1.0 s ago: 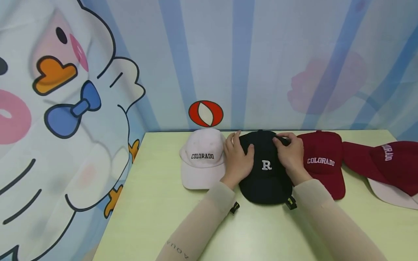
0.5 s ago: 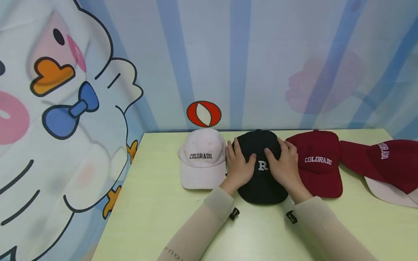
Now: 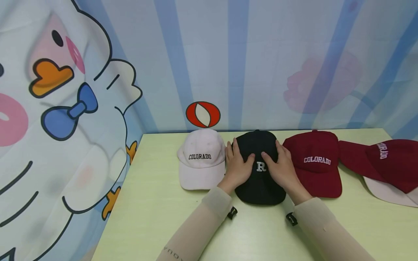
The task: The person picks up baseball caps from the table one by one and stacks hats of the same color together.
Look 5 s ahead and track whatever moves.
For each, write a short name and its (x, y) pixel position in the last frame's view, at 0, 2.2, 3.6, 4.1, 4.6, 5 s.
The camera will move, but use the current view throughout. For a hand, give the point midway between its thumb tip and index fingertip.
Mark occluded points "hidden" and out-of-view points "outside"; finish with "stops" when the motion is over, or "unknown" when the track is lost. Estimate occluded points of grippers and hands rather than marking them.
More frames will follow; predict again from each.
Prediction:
black cap with letter R: (259, 167) (255, 136) stops
maroon Colorado cap: (386, 162) (386, 162) hidden hidden (367, 159) (326, 175)
right hand: (266, 144) (405, 163) unknown

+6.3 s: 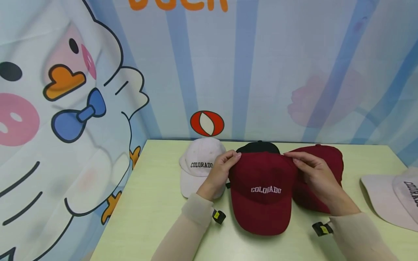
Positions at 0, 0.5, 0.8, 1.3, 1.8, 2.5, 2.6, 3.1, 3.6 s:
maroon Colorado cap: (262, 191) (261, 185) (262, 184) (264, 185) (263, 186) (264, 188) (265, 188) (292, 188) (326, 186)
left hand: (238, 156) (236, 151) (238, 150) (247, 156) unknown
right hand: (281, 154) (277, 150) (279, 151) (279, 152) (272, 155) (272, 157) (273, 158) (297, 156) (334, 154)

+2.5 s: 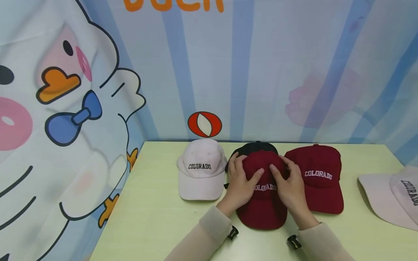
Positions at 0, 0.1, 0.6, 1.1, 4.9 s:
maroon Colorado cap: (263, 188) (263, 189) (289, 189) (324, 187) (314, 181)
left hand: (250, 160) (252, 161) (276, 158) (309, 155) (370, 199)
right hand: (270, 158) (270, 158) (295, 157) (332, 154) unknown

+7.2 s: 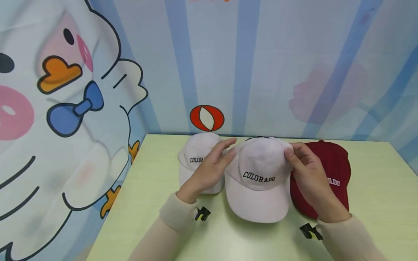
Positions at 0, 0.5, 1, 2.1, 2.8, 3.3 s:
pale pink Colorado cap: (259, 178) (242, 188) (225, 188) (203, 175) (199, 167) (199, 168)
left hand: (234, 144) (227, 152) (206, 154) (188, 142) (188, 136) (183, 143)
right hand: (278, 149) (254, 157) (235, 157) (216, 148) (214, 154) (209, 161)

